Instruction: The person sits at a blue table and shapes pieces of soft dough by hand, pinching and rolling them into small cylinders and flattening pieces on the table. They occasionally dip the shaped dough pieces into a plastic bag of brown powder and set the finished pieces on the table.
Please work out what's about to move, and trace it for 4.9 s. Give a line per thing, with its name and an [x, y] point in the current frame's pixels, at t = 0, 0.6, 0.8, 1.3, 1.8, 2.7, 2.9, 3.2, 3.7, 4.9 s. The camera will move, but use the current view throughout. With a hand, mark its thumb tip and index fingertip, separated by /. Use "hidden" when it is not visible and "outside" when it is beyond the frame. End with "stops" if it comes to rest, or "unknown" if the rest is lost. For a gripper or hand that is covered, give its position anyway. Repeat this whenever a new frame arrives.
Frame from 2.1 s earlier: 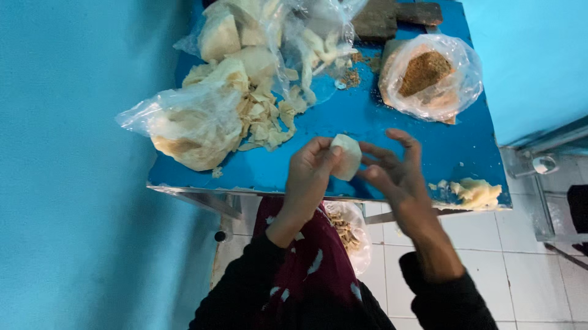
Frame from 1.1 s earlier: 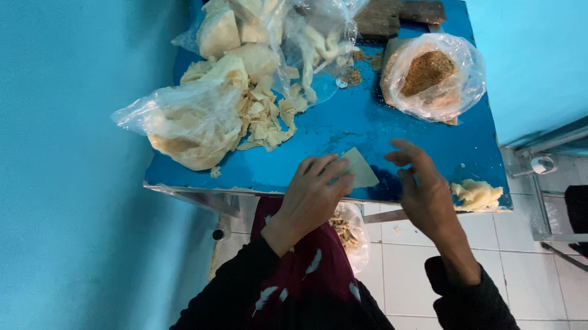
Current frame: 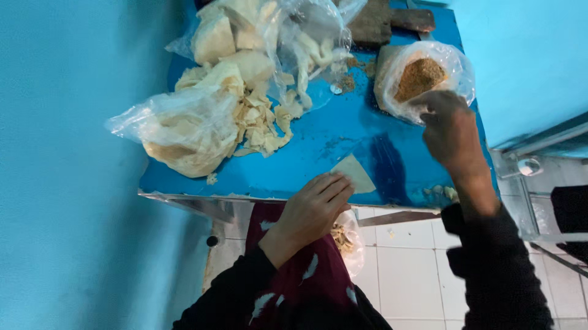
thin dough wrapper: [353, 176] [358, 175] [358, 175] [354, 174] [356, 175] [354, 176] [354, 175] [354, 170] [353, 164] [387, 149]
left hand: [349, 210]/[353, 187] [339, 176]/[333, 165] [342, 177]/[333, 171] [333, 172]/[328, 169] [344, 174]/[338, 169] [342, 178]/[345, 178] [340, 181]/[343, 175] [338, 179]/[342, 176] [339, 178]/[344, 168] [292, 140]/[298, 107]
right hand: [428, 116]/[418, 102] [409, 74]/[426, 55] [388, 129]/[397, 110] [393, 197]/[376, 174] [378, 187]/[388, 147] [358, 185]/[360, 137] [358, 182]/[361, 133] [361, 181]/[368, 144] [365, 178]/[363, 139] [395, 147]/[394, 105]

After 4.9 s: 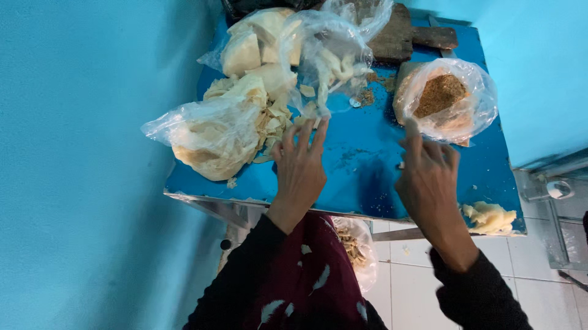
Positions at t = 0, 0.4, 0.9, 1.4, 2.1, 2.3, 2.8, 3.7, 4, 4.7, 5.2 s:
thin dough wrapper: [403, 166] [418, 169] stops
stack of dough wrappers: [275, 79] [275, 79] [275, 79] [288, 70] [312, 45] [342, 69] [363, 177] [345, 221] [372, 183] [369, 191] [352, 195]
clear plastic bag of wrapper stacks: [316, 53] [302, 50] [305, 50] [309, 47] [314, 45] [312, 41] [321, 66] stops
left hand: [313, 152]/[320, 122] [314, 143]/[300, 118] [313, 136]/[301, 119] [315, 134]/[304, 116] [314, 133]/[305, 114] [308, 126]/[299, 108] [354, 172]/[348, 146] [327, 169]/[345, 138] [330, 162]/[358, 139] [317, 170]/[359, 152] [334, 183]/[351, 169]
right hand: [412, 164]/[411, 124] [295, 69]/[285, 53] [295, 88]/[291, 46] [284, 75]/[284, 37] [320, 33]/[321, 28] [355, 55]/[360, 40] [371, 186]/[388, 133] [368, 212]/[380, 173] [373, 181]/[394, 156] [370, 192]/[394, 159] [373, 188]/[400, 147]

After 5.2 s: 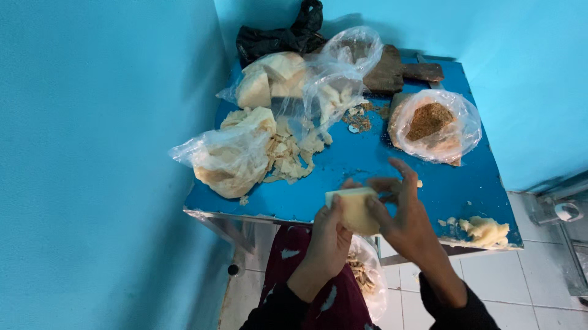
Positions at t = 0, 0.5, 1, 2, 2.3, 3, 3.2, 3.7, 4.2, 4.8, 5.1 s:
stack of dough wrappers: [353, 209] [345, 209] [343, 213] [284, 174] stops
thin dough wrapper: hidden [352, 209] [369, 203] [373, 210] [373, 212] [372, 211] [375, 211] [374, 210] [372, 208] stops
left hand: [333, 196]/[351, 184] [333, 198]/[339, 186] [342, 208]/[340, 191] [362, 234]/[367, 220] [357, 235]/[367, 221] [358, 237]/[367, 222] [357, 234]/[367, 222] [357, 234]/[367, 220] [358, 235]/[367, 220] [355, 207]/[346, 201] [354, 211]/[343, 205]
right hand: [371, 201]/[395, 160] [364, 210]/[375, 172] [380, 197]/[382, 178] [478, 270]/[461, 244] [417, 225]/[387, 205] [406, 230]/[378, 216] [394, 207]/[379, 204] [426, 221]/[394, 209] [410, 126]/[418, 109] [428, 121]/[448, 102] [371, 210]/[378, 185]

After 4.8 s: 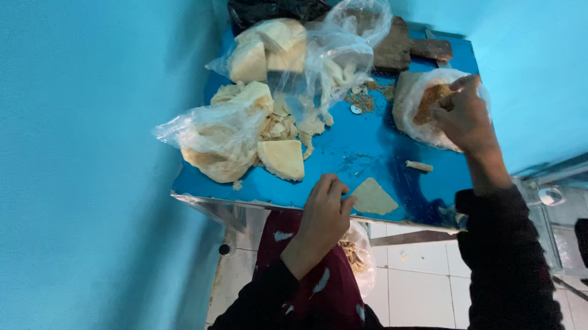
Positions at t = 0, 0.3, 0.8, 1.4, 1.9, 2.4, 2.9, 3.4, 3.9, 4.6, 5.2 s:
thin dough wrapper: [373, 198] [373, 198] [373, 198] [372, 198] [368, 197] [368, 196] [369, 195] [366, 189] [370, 193] [360, 187] [406, 161]
left hand: [354, 198]/[345, 191] [352, 201]/[341, 195] [350, 200]/[341, 199] [354, 204]/[357, 196] [360, 215]/[361, 201] [353, 212]/[356, 207] [355, 198]/[356, 193] [356, 187]/[354, 191] [353, 201]/[352, 196] [353, 194]/[336, 156] [267, 168]/[259, 141]
right hand: [432, 108]/[454, 88] [369, 199]/[377, 175] [408, 223]/[414, 186] [388, 206]/[397, 167] [380, 208]/[393, 175] [377, 222]/[384, 185] [377, 203]/[377, 154] [373, 199]/[379, 149] [378, 202]/[385, 165] [367, 193]/[372, 156] [277, 165]/[281, 117]

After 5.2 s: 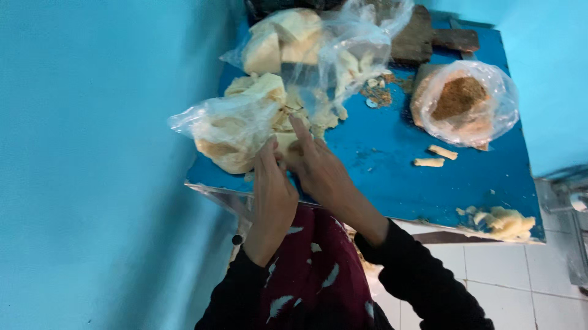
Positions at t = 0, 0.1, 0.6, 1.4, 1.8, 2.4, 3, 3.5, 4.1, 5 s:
thin dough wrapper: hidden hidden [295, 140] [361, 177] [370, 188] [371, 191] [375, 195] [391, 200] [384, 181] [387, 189]
thin dough wrapper: hidden hidden hidden hidden hidden hidden [371, 196] [346, 184] [299, 153] [299, 153]
left hand: [283, 164]/[276, 138] [279, 163]/[273, 141] [283, 165]/[286, 148] [359, 179]/[356, 164] [359, 188]/[361, 176] [363, 191]/[366, 180] [366, 194]/[362, 184] [335, 173]/[342, 167] [366, 215]/[370, 201] [372, 222]/[372, 210]
right hand: [294, 162]/[300, 114] [298, 153]/[302, 107] [310, 147]/[322, 106] [367, 187]/[392, 159] [379, 192]/[396, 165] [377, 195]/[399, 168] [382, 198]/[402, 174] [406, 197]/[410, 177] [470, 248]/[456, 208] [405, 187]/[385, 165]

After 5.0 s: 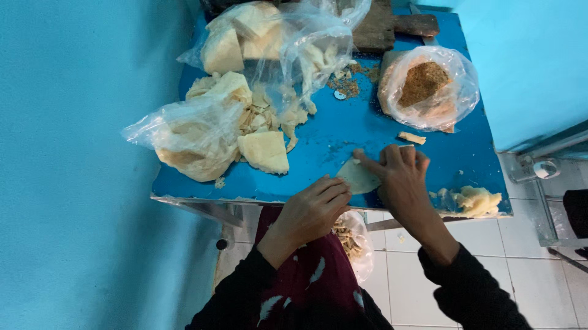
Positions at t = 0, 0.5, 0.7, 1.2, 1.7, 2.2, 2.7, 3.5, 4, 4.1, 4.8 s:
left hand: [349, 210]/[347, 198] [349, 210]/[348, 198] [349, 210]/[348, 197] [350, 209]/[349, 196] [350, 206]/[349, 193] [350, 207]/[348, 194] [349, 203]/[347, 189] [338, 178]/[328, 175] [336, 174]/[327, 174] [337, 173]/[330, 174] [342, 184]/[347, 178]
right hand: [378, 172]/[357, 152] [380, 176]/[351, 159] [379, 169]/[360, 147] [394, 162]/[381, 145] [388, 161]/[373, 144] [418, 141]/[401, 137] [400, 82]/[413, 55] [354, 178]/[355, 154] [386, 185]/[398, 149] [381, 182]/[393, 144] [366, 192]/[373, 144]

